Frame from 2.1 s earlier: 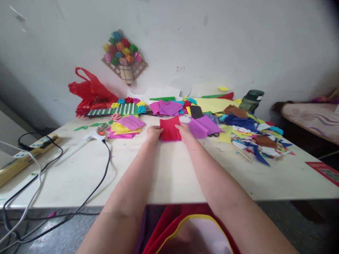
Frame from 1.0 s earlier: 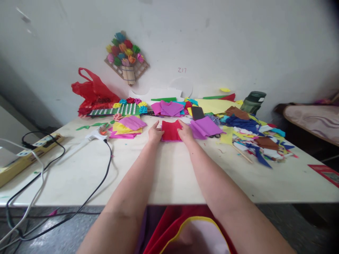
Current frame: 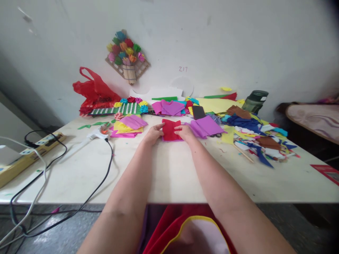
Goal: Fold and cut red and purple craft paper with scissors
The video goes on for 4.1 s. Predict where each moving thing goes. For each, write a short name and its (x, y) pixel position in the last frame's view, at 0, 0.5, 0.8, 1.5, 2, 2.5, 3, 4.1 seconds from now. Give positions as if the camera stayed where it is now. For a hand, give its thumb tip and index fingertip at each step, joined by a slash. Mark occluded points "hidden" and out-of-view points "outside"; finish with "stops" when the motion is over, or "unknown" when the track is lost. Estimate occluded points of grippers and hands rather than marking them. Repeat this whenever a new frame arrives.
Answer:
left hand: (164, 135)/(167, 123) (164, 136)/(167, 123) (164, 136)/(167, 123) (163, 136)/(164, 122) (166, 133)/(164, 124) (165, 134)/(163, 124) (165, 134)/(164, 123) (165, 125)/(161, 130)
right hand: (174, 133)/(174, 129) (175, 133)/(173, 129) (174, 133)/(173, 129) (175, 133)/(174, 130) (174, 133)/(173, 130) (179, 132)/(177, 129) (172, 128)/(171, 124) (162, 136)/(165, 129)

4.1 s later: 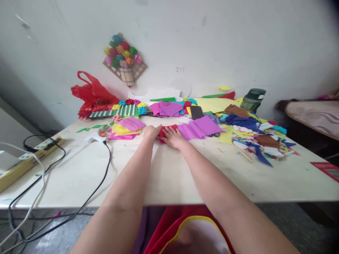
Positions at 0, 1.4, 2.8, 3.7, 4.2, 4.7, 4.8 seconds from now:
right hand: (160, 137)/(163, 130) (163, 138)/(165, 129) (169, 135)/(171, 127) stops

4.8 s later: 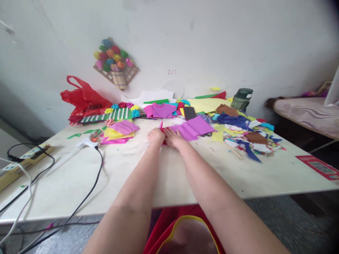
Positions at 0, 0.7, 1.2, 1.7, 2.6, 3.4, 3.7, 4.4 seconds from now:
long purple craft paper: (189, 130) (189, 129) (189, 129) (189, 129) hidden (188, 129) (180, 131) (182, 131)

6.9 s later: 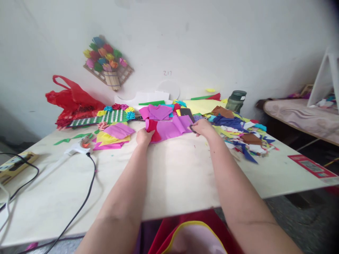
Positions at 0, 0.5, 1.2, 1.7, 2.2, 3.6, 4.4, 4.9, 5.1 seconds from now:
black-handled scissors: (193, 128) (180, 140) (171, 138) (169, 136) stops
left hand: (154, 131)/(149, 132) (153, 131)/(149, 132) (154, 127)/(151, 128) (154, 126)/(152, 126) stops
right hand: (189, 129)/(192, 131) (175, 135)/(178, 144) (171, 131)/(169, 144) (169, 131)/(167, 141) stops

